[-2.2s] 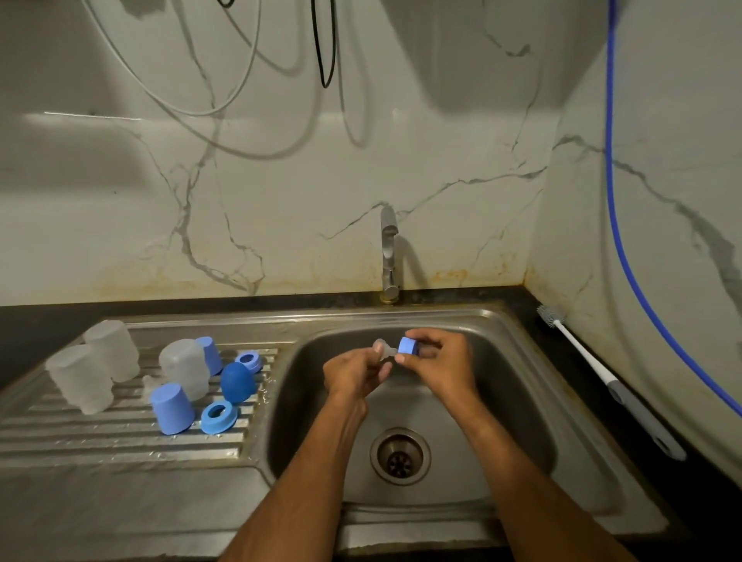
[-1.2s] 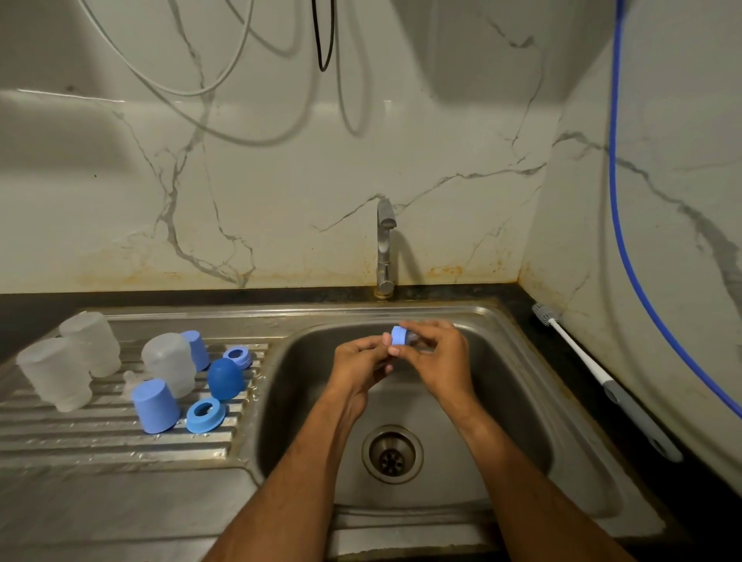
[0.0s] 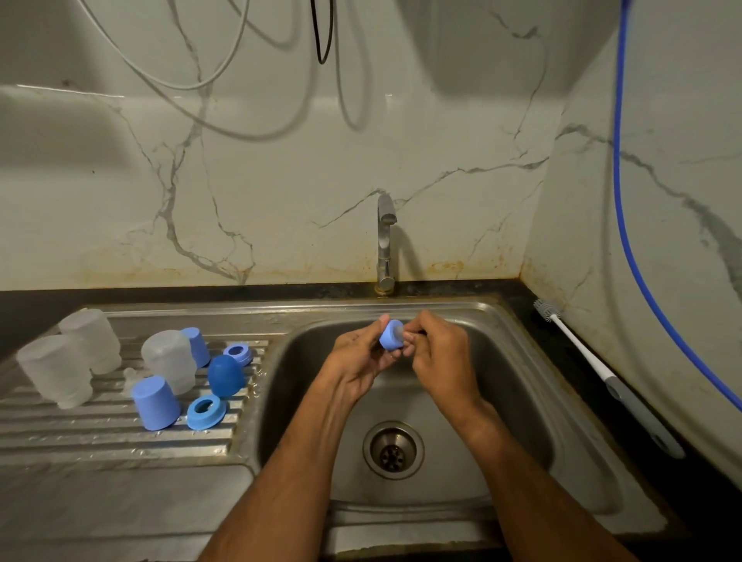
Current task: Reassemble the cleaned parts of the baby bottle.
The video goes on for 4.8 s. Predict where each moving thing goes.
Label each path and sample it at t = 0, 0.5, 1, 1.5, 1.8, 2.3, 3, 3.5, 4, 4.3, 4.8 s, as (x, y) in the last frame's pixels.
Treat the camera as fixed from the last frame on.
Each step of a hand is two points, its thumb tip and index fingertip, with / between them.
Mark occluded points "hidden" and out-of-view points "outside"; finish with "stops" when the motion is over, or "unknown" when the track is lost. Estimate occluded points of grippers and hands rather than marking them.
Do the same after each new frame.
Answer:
periwinkle bottle collar ring: (392, 335) (394, 343) (388, 344) (390, 348) (388, 344) (387, 355) (387, 351) (402, 369) (326, 358) (155, 392) (22, 420)
clear silicone nipple: (399, 334) hidden hidden hidden hidden hidden (394, 347) (409, 364) (338, 356) (172, 386) (39, 411)
clear baby bottle body: (56, 371) (56, 371) (56, 371) (56, 371) (56, 371) (56, 371) (56, 371) (56, 371) (56, 371) (56, 371) (18, 368)
left hand: (389, 320)/(400, 328) (394, 337)/(397, 328) (383, 346)/(392, 331) (392, 333)/(396, 334) (382, 345)/(391, 333) (390, 337)/(395, 340) (387, 340)/(390, 340) (394, 359)/(394, 360) (296, 336)/(295, 334) (100, 366)/(96, 360) (35, 374)/outside
right hand: (409, 335)/(408, 340) (403, 346)/(406, 334) (398, 343)/(398, 333) (399, 348)/(400, 333) (397, 342)/(398, 331) (396, 351)/(395, 336) (384, 366)/(378, 335) (393, 376)/(393, 357) (322, 382)/(320, 362) (154, 419)/(161, 397) (31, 432)/(17, 419)

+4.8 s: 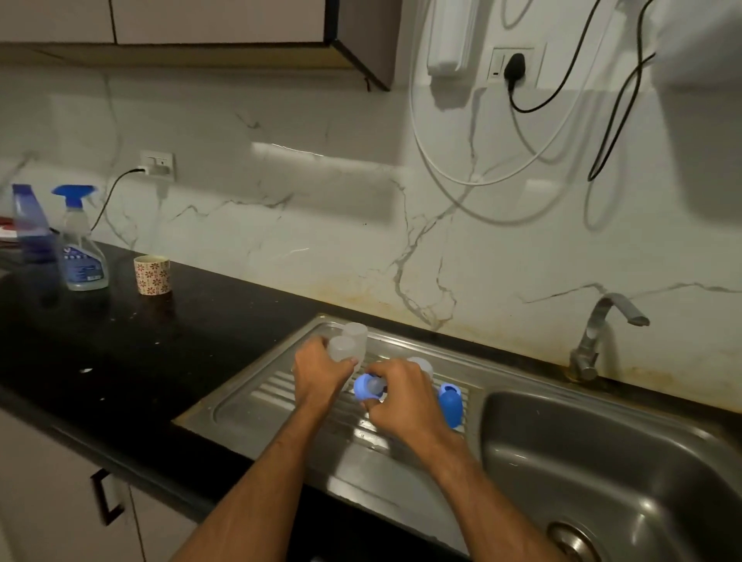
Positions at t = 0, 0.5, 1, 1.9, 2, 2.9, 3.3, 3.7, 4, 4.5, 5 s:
periwinkle bottle collar ring: (368, 388) (371, 380) (422, 384) outside outside (664, 424) (638, 412) (641, 410) (629, 402) (629, 400) (639, 402)
clear silicone nipple: (377, 386) (381, 378) (434, 382) outside outside (682, 415) (653, 404) (652, 391) (642, 390) (636, 386) (645, 388)
clear baby bottle body: (341, 350) (343, 344) (350, 343) (569, 458) (581, 456) (620, 448) (614, 441) (614, 433) (609, 431) (603, 426) (613, 431)
left hand: (356, 358)/(339, 348) (359, 353)/(340, 340) (372, 345)/(346, 323) (597, 453)/(559, 437) (608, 451)/(569, 438) (631, 468)/(624, 430) (659, 475)/(630, 425) (654, 456)/(630, 418) (650, 455)/(624, 416) (644, 449)/(621, 414) (653, 455)/(632, 420)
right hand: (371, 398)/(365, 386) (371, 388)/(366, 372) (418, 399)/(422, 384) outside outside (672, 442)/(650, 401) (629, 422)/(639, 402) (614, 393)/(647, 396) (616, 405)/(628, 391) (623, 413)/(622, 382) (622, 407)/(642, 387)

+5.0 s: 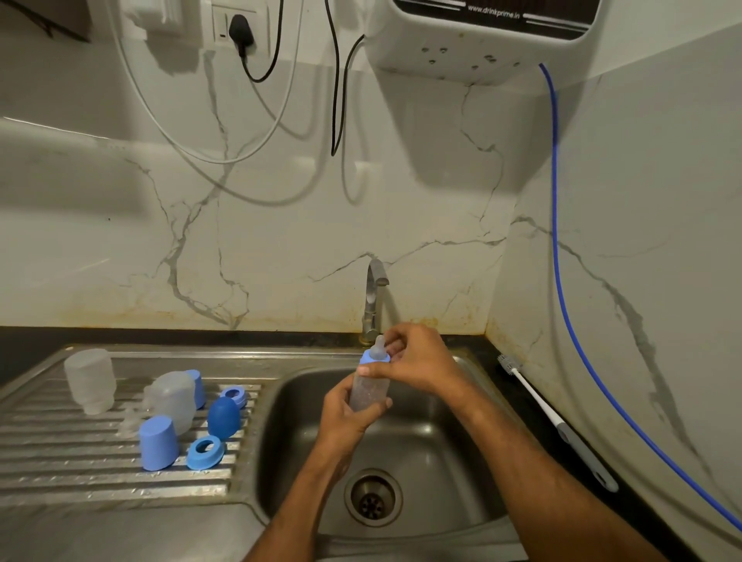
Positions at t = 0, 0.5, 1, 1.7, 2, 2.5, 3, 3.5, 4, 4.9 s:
periwinkle bottle collar ring: (374, 359) (365, 359) (372, 357) (371, 358) (364, 359) (301, 371) (180, 389) (91, 408) (67, 425) (207, 393)
clear silicone nipple: (378, 345) (370, 345) (375, 343) (375, 345) (369, 345) (303, 353) (181, 367) (92, 386) (67, 401) (209, 371)
clear baby bottle body: (369, 389) (360, 388) (364, 385) (364, 386) (358, 387) (298, 399) (174, 424) (85, 447) (59, 463) (202, 428)
periwinkle bottle cap: (159, 443) (159, 443) (159, 443) (159, 443) (159, 443) (159, 443) (160, 441) (160, 439) (148, 447) (283, 349)
left hand: (392, 402)/(378, 376) (384, 397)/(372, 374) (389, 397)/(376, 374) (387, 395)/(373, 371) (383, 393)/(364, 372) (319, 408)/(299, 387) (206, 434)/(177, 414) (129, 449)/(96, 430) (104, 465)/(67, 447) (233, 438)/(207, 420)
right hand: (360, 369)/(379, 344) (353, 369)/(370, 353) (359, 364)/(372, 339) (360, 364)/(364, 339) (354, 365)/(360, 340) (326, 392)/(333, 356) (243, 421)/(248, 399) (164, 449)/(175, 421) (139, 452)/(151, 433) (287, 346)/(289, 338)

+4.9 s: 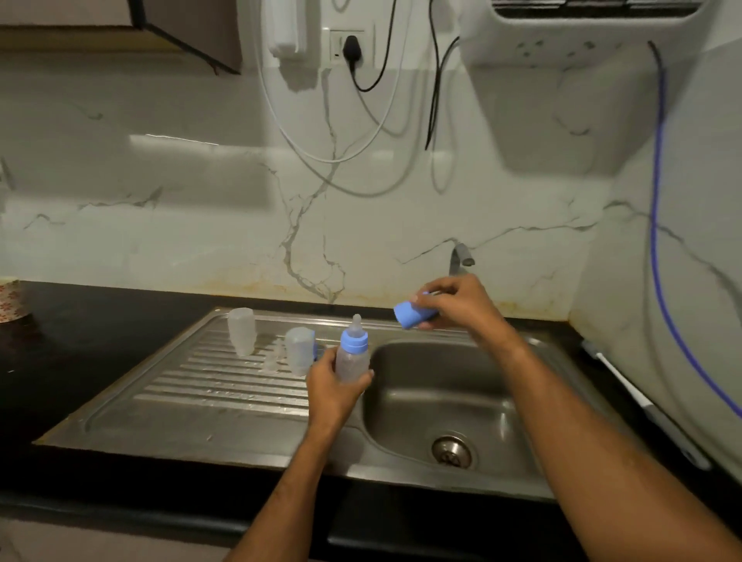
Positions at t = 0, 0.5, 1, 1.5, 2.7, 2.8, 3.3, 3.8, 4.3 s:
periwinkle bottle collar ring: (355, 341) (422, 349) (442, 353) (439, 349) (436, 344) (435, 341) (432, 317) (423, 297) (414, 292)
clear silicone nipple: (356, 324) (424, 334) (443, 338) hidden hidden hidden hidden hidden hidden
clear baby bottle body: (351, 365) (415, 372) (433, 376) (430, 367) (428, 362) (427, 359) (424, 335) (417, 314) (408, 308)
periwinkle bottle cap: (414, 312) (516, 414) (489, 322) (449, 328) (444, 325) (444, 320) (440, 296) (429, 276) (419, 273)
left hand: (372, 376)/(355, 360) (436, 383)/(416, 363) (451, 388)/(437, 366) (448, 379)/(433, 352) (445, 373)/(430, 350) (443, 369)/(427, 348) (441, 339)/(426, 322) (433, 320)/(419, 305) (424, 313)/(408, 299)
right hand: (418, 309)/(420, 304) (511, 404)/(522, 399) (489, 330)/(487, 302) (449, 331)/(437, 302) (454, 321)/(441, 303) (447, 315)/(443, 302) (421, 287)/(440, 283) (410, 272)/(445, 273) (409, 279)/(424, 270)

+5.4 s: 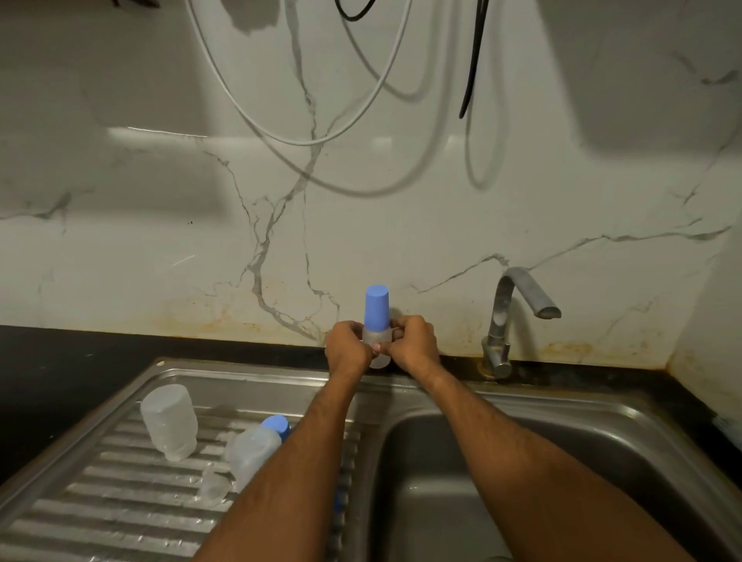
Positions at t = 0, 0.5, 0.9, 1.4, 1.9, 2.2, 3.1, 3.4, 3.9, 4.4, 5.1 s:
bright blue bottle collar ring: (303, 552) (303, 552) (303, 552) (303, 552) (303, 552) (303, 552) (299, 556) (268, 558) (204, 560) outside outside
clear silicone nipple: (212, 487) (212, 487) (212, 487) (212, 487) (212, 487) (212, 487) (212, 487) (212, 487) (212, 487) (209, 485) (202, 518)
left hand: (380, 348)/(365, 332) (365, 340)/(355, 333) (365, 341)/(350, 327) (368, 347)/(350, 322) (339, 415)/(322, 382) (304, 487)/(297, 457) outside/(282, 555) (229, 552)/(229, 528) (188, 494)/(174, 472) (210, 479)/(205, 486) (212, 523)/(203, 520)
right hand: (373, 344)/(386, 329) (368, 345)/(378, 333) (372, 344)/(384, 335) (381, 348)/(397, 331) (354, 419)/(371, 396) (330, 495)/(341, 478) outside/(308, 548) outside/(277, 549) outside/(207, 555) outside outside

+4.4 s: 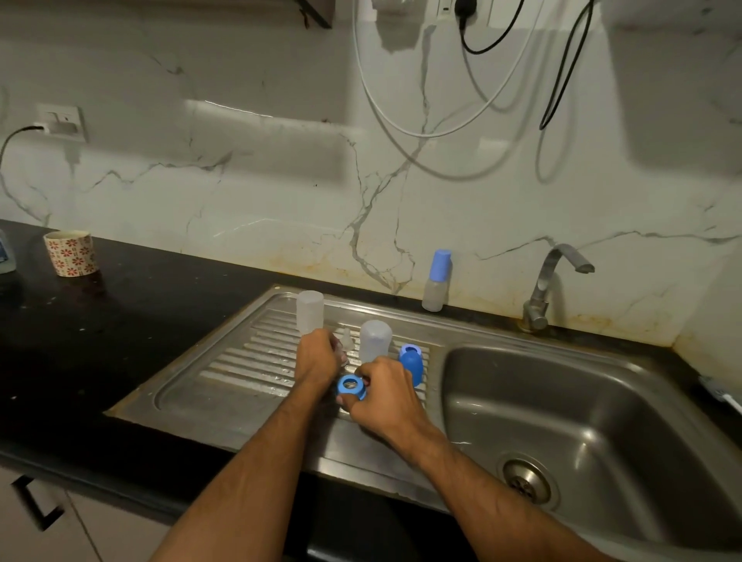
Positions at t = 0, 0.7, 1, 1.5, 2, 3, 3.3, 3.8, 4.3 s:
bright blue bottle collar ring: (351, 386) (390, 383) (490, 351) (587, 413) (544, 369) (534, 377) (533, 375) (539, 377) (523, 377)
clear silicone nipple: (339, 353) (348, 360) (446, 347) (513, 363) (517, 374) (521, 376) (528, 377) (539, 378) hidden
left hand: (341, 348)/(340, 351) (358, 361)/(353, 358) (454, 351)/(453, 349) (518, 362)/(522, 363) (534, 380)/(527, 367) (539, 375)/(526, 354) (537, 370)/(532, 359) (542, 379)/(549, 367) (520, 379)/(528, 367)
right hand: (342, 395)/(354, 386) (385, 397)/(396, 387) (492, 366)/(496, 336) (587, 413)/(602, 417) (551, 383)/(557, 358) (536, 393)/(543, 364) (549, 378)/(549, 367) (557, 384)/(552, 377) (549, 380)/(544, 378)

